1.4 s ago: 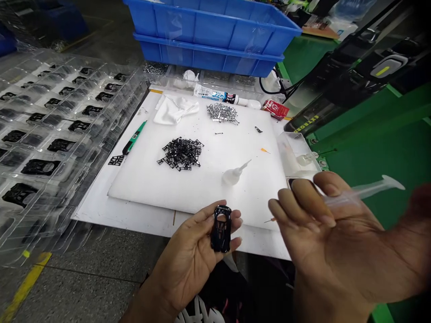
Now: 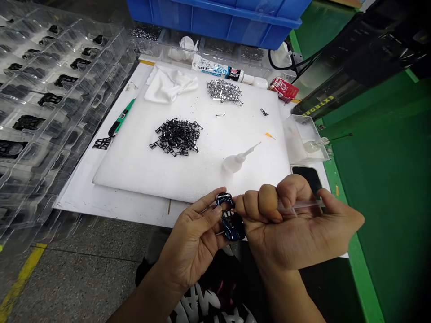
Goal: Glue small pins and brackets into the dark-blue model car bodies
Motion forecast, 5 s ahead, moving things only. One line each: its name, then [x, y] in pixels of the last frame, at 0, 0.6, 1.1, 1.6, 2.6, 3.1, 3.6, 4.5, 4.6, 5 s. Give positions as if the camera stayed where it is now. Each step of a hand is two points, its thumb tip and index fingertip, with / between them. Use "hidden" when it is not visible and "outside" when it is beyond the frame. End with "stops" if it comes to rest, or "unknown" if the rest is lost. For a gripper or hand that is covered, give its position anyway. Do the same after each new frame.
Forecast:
dark-blue model car body: [230, 218] [231, 217] [230, 217] [230, 220] [230, 220] [229, 219] [183, 232] [184, 219] [189, 220] [205, 221]
clear syringe with orange tip: [284, 210] [292, 212] [312, 230] [309, 229] [305, 227] [304, 222] [301, 177] stops
small black bracket: hidden hidden hidden hidden hidden hidden hidden [198, 167] [216, 180] [213, 222]
left hand: [223, 206]/[225, 189] [224, 207]/[226, 189] [222, 205]/[224, 188] [222, 208]/[225, 188] [222, 211]/[226, 190] [221, 209]/[225, 189] [171, 216]/[186, 197] [173, 207]/[183, 187] [179, 207]/[188, 188] [199, 210]/[202, 189]
right hand: [330, 183]/[292, 207] [332, 186]/[297, 211] [376, 205]/[313, 219] unknown

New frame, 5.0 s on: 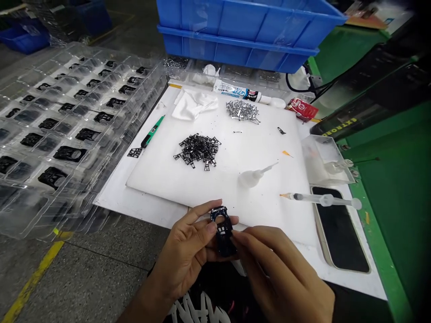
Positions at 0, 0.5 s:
right hand: [250, 250]/[238, 239] [244, 253]/[228, 233]

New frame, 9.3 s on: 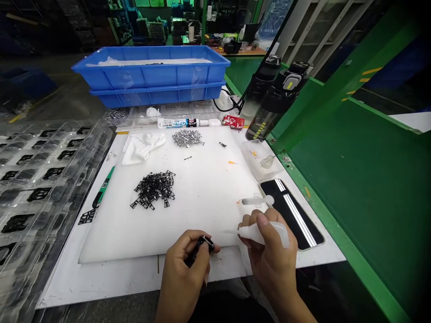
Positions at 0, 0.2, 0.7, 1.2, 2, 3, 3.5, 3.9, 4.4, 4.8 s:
small translucent glue bottle: [264, 234] [259, 235] [255, 231] [253, 232] [257, 235] [209, 181] [205, 181] stops
long thin metal needle: hidden hidden hidden hidden hidden hidden [285, 151] [262, 177] [216, 225] [226, 233]
right hand: [257, 214]/[266, 237] [249, 215]/[257, 240] [241, 213]/[246, 232] [241, 211]/[241, 235] [242, 215]/[245, 235] [207, 192]/[210, 172] [281, 148]/[279, 143] unknown

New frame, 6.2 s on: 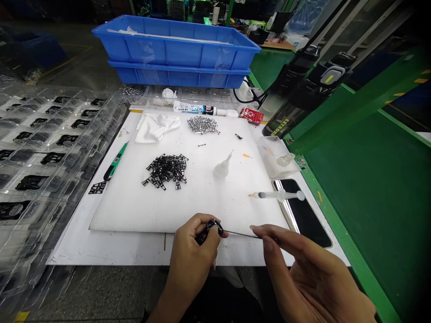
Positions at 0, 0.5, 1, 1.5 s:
long thin metal needle: [244, 235] [240, 249] [254, 246] [266, 244]
right hand: [264, 241]/[268, 226] [260, 263]/[257, 273] unknown

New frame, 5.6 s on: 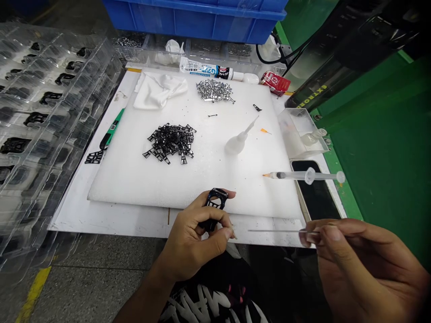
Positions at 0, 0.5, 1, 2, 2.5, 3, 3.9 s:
dark-blue model car body: [213, 209] [212, 208] [210, 208] [211, 206] [210, 204] [210, 207] [223, 224]
long thin metal needle: hidden hidden [421, 126] [373, 121] hidden hidden hidden
left hand: [234, 230]/[234, 238] [234, 220]/[238, 231] [233, 213]/[235, 225] [236, 213]/[237, 226] [235, 211]/[237, 221] [236, 214]/[237, 222] [213, 209]/[219, 187]

